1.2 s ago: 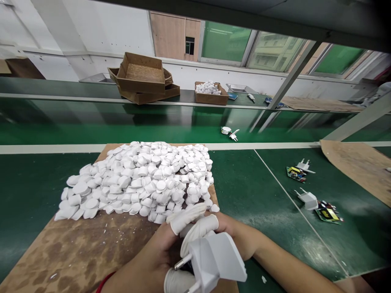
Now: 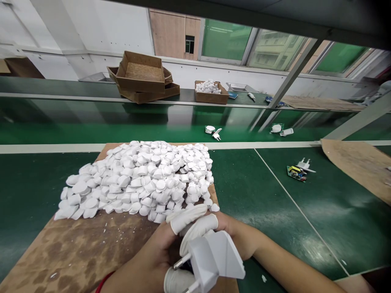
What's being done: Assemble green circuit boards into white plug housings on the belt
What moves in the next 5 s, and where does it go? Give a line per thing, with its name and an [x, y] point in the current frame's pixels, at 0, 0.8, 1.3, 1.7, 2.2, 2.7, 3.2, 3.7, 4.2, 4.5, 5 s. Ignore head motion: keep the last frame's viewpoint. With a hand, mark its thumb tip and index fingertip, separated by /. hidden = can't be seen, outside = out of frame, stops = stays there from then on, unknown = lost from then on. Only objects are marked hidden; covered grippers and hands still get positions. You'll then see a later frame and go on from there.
green circuit board with white plug housing: [211, 260] [211, 258] [211, 260] [210, 260] [210, 259] [204, 246] [209, 193] [203, 179] [150, 130] stops
green circuit board with white plug housing: [299, 171] [299, 171] [299, 171] [299, 171] [299, 171] [299, 171] [299, 171] [299, 171] [299, 171] [299, 171] [267, 188]
left hand: [198, 291]/[201, 211] [205, 284]/[208, 208] [203, 288]/[205, 211] [201, 287]/[202, 210] [202, 289]/[202, 211] [206, 278]/[208, 203] [200, 249]/[200, 196] [205, 263]/[217, 226] [215, 278]/[219, 243] [211, 278]/[221, 229] [202, 268]/[217, 235]
right hand: outside/[188, 271] outside/[191, 277] outside/[187, 271] outside/[183, 271] outside/[187, 270] outside/[181, 246] [216, 201]/[205, 189] [236, 155]/[235, 155] [232, 128]/[228, 128] [275, 141]/[277, 139] [278, 171]/[273, 164]

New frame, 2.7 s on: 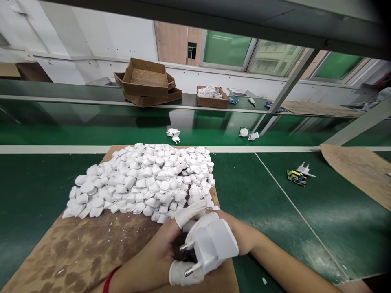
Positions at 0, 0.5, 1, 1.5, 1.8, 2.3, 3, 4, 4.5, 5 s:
green circuit board with white plug housing: [206, 244] [213, 192] [208, 177] [160, 134] stops
green circuit board with white plug housing: [299, 175] [299, 175] [299, 175] [299, 175] [299, 175] [267, 191] [184, 232] hidden hidden [178, 222]
left hand: [208, 274]/[211, 203] [203, 246]/[202, 197] [207, 262]/[219, 227] [216, 276]/[221, 243] [213, 276]/[222, 230] [204, 267]/[218, 236] [191, 215]/[200, 207] unknown
right hand: outside/[185, 244] [218, 202]/[207, 190] [237, 158]/[236, 159] [233, 132]/[229, 132] [275, 145]/[277, 143] [279, 174]/[274, 168] [198, 217]/[180, 200] unknown

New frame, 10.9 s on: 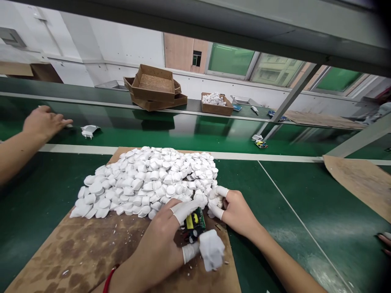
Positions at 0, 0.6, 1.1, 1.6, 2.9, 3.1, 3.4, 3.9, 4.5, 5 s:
green circuit board with white plug housing: [200, 232] [204, 240] [206, 264] [201, 273] [202, 280] [209, 256] [203, 238] [206, 246] [200, 229] [171, 217]
white rounded pad: [214, 203] [214, 216] [214, 252] [215, 273] [218, 272] [210, 240] [206, 227] [205, 230] [194, 210] [189, 218]
left hand: [196, 235]/[204, 207] [204, 250]/[209, 206] [212, 291]/[218, 205] outside/[223, 217] outside/[207, 207] [211, 292]/[198, 194] [205, 243]/[203, 207] [211, 260]/[210, 197] [202, 241]/[200, 201] [188, 229]/[199, 211]
right hand: [214, 206]/[215, 207] [216, 224]/[210, 215] [221, 268]/[207, 247] outside/[207, 265] [228, 283]/[197, 253] [224, 215]/[200, 206] [225, 209]/[203, 212] [212, 219]/[195, 218] [212, 207]/[222, 211] [217, 213]/[216, 222]

